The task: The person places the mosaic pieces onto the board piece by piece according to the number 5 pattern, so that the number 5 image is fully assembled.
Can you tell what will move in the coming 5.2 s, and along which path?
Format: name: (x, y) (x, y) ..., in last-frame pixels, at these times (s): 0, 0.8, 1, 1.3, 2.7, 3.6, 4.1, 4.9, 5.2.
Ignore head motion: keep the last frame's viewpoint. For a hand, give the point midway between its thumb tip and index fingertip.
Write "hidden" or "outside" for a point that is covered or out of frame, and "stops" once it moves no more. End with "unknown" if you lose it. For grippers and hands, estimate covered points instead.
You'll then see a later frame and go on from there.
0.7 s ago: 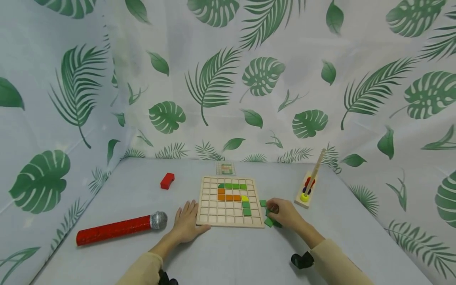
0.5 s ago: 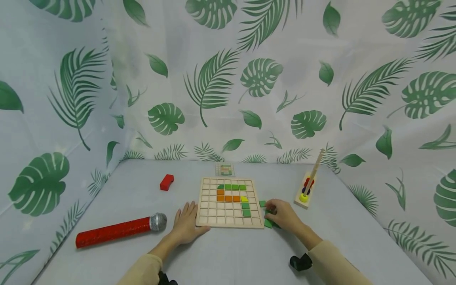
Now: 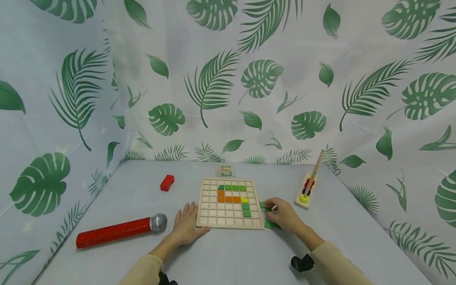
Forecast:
green quarter-circle tile: (267, 210) (250, 219) stops
green square tile: (269, 225) (269, 225) (269, 225) (269, 225) (269, 225) (269, 222) (266, 214) (246, 212) (240, 216)
right hand: (271, 208) (254, 219) (252, 219) (252, 219) (274, 205) (275, 220) (273, 211) (253, 210) (247, 212)

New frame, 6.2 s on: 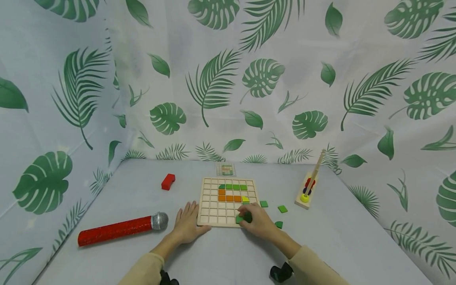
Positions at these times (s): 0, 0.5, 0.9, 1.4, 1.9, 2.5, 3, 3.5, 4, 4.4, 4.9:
green square tile: (264, 203) (264, 203) (264, 204) (263, 204) (265, 205) (265, 206) (254, 205) (241, 211) (232, 217) stops
right hand: (246, 216) (247, 214) (257, 204) (270, 202) (272, 203) (272, 203) (262, 202) (249, 207) (239, 213) stops

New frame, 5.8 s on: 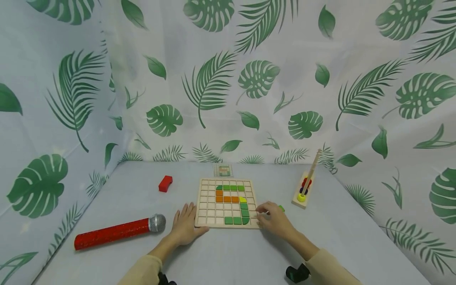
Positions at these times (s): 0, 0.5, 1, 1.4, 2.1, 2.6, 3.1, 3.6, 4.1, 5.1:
green quarter-circle tile: (276, 223) (276, 222) (276, 221) (273, 220) (269, 212) (252, 210) (234, 211) (222, 215) (219, 219) (220, 220)
right hand: (264, 214) (278, 220) (280, 222) (276, 220) (275, 210) (259, 208) (241, 209) (229, 212) (226, 217) (243, 203)

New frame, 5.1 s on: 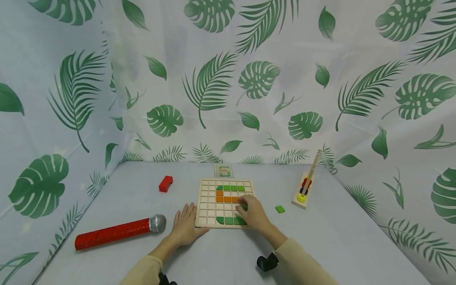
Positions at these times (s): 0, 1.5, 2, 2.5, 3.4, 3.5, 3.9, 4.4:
light green square tile: (280, 209) (282, 207) (281, 206) (269, 204) (244, 204) (240, 205) (227, 209) hidden
right hand: (244, 203) (286, 205) (287, 204) (277, 200) (252, 201) (248, 202) (234, 206) unknown

